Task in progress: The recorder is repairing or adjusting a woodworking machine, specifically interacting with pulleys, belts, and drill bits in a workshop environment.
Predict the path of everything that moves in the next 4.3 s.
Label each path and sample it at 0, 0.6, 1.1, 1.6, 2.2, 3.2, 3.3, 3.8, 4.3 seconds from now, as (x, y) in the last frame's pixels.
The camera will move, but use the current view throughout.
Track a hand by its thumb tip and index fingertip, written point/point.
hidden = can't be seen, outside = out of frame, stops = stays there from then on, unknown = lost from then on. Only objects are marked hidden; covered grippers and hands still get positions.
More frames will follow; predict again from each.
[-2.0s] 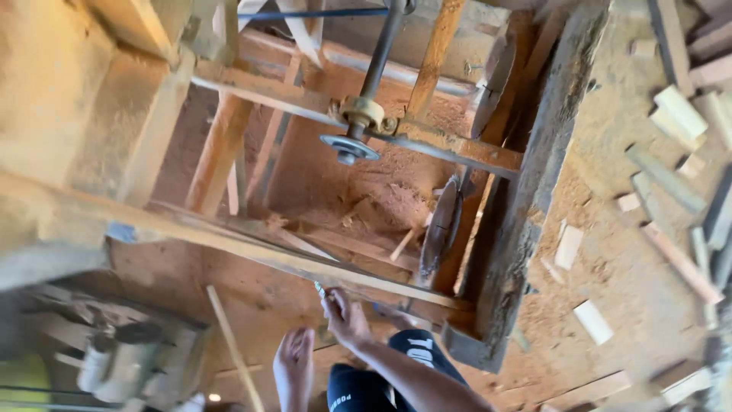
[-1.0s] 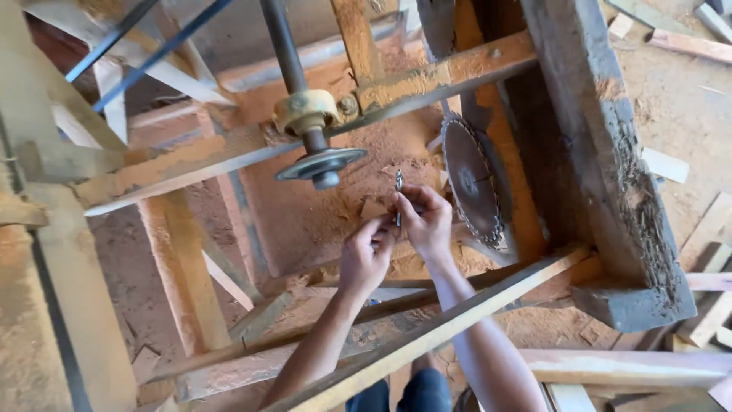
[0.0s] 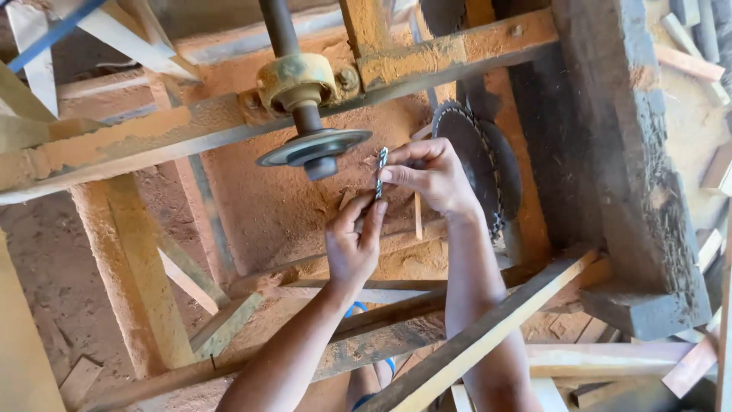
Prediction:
metal twist drill bit: (380, 175) (371, 165) stops
left hand: (384, 207)/(384, 201) (366, 201)/(374, 189) (368, 199)/(377, 187) stops
right hand: (383, 176)/(382, 168) (372, 158)/(374, 159) (373, 154)/(373, 155) stops

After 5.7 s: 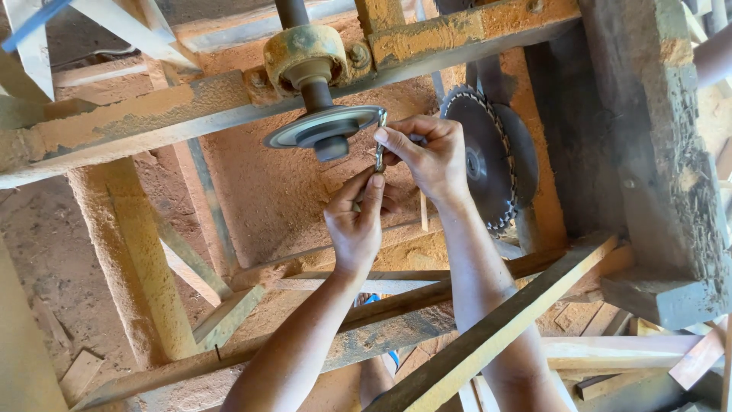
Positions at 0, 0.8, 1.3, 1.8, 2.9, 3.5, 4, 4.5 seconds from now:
metal twist drill bit: (380, 142) (380, 142) (379, 142) (380, 141) (386, 174) (382, 174) (382, 173) (386, 155)
right hand: (381, 132)/(382, 136) (381, 131)/(382, 134) (379, 131)/(381, 137) (380, 131)/(382, 136) (405, 174)/(393, 153) (403, 174)/(391, 155) (402, 171)/(392, 152) (390, 154)/(387, 144)

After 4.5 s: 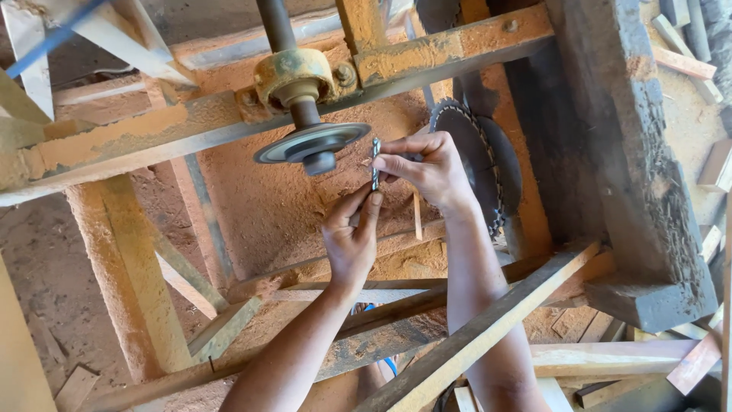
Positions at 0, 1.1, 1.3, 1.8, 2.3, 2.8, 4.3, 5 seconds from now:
metal twist drill bit: (375, 166) (371, 157) (370, 156) (371, 156) (371, 157) (372, 156) (381, 176) (377, 182)
right hand: (379, 164)/(376, 155) (371, 149)/(372, 143) (370, 148)/(371, 142) (372, 148)/(372, 142) (372, 146)/(372, 142) (372, 147)/(372, 143) (395, 172)/(388, 154) (394, 187)/(381, 167)

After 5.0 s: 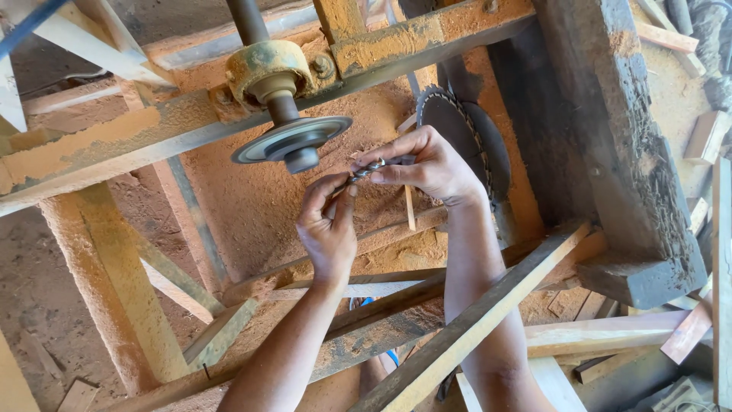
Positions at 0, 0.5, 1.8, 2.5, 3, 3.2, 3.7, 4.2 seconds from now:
metal twist drill bit: (358, 175) (357, 175) (353, 155) (354, 149) stops
left hand: (353, 191)/(348, 181) (352, 191)/(347, 182) (359, 192)/(361, 177) stops
right hand: (375, 179)/(361, 159) (375, 178)/(361, 159) (355, 153)/(353, 144) (354, 143)/(354, 136) stops

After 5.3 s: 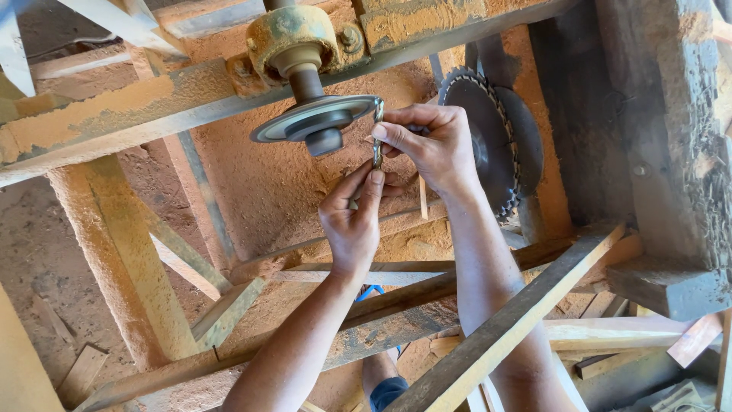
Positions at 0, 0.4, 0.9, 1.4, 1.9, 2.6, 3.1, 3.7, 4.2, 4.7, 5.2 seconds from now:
metal twist drill bit: (377, 135) (377, 135) (377, 135) (375, 135) (377, 135) (382, 161) (383, 157) (378, 136) stops
right hand: (379, 129)/(379, 120) (379, 128)/(379, 121) (378, 127)/(378, 121) (376, 128)/(378, 121) (378, 129)/(380, 122) (400, 160)/(388, 139) (398, 156)/(388, 137) (381, 131)/(378, 117) stops

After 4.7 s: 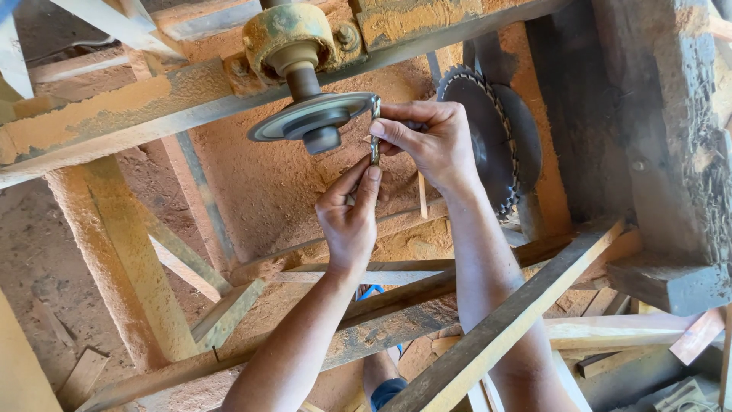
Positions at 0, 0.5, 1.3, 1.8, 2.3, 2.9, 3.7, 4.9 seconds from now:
metal twist drill bit: (375, 132) (374, 131) (375, 131) (382, 136) (388, 161) (383, 163) (382, 163) (394, 157)
left hand: (376, 175)/(376, 157) (376, 173)/(376, 156) (376, 174)/(376, 156) (381, 177)/(380, 161) (385, 181)/(380, 167) (377, 180)/(373, 170) (376, 180)/(373, 170) (385, 184)/(384, 173)
right hand: (377, 124)/(376, 112) (378, 123)/(377, 111) (377, 123)/(377, 111) (386, 127)/(386, 115) (407, 158)/(397, 138) (404, 164)/(393, 142) (402, 166)/(391, 143) (404, 155)/(399, 139)

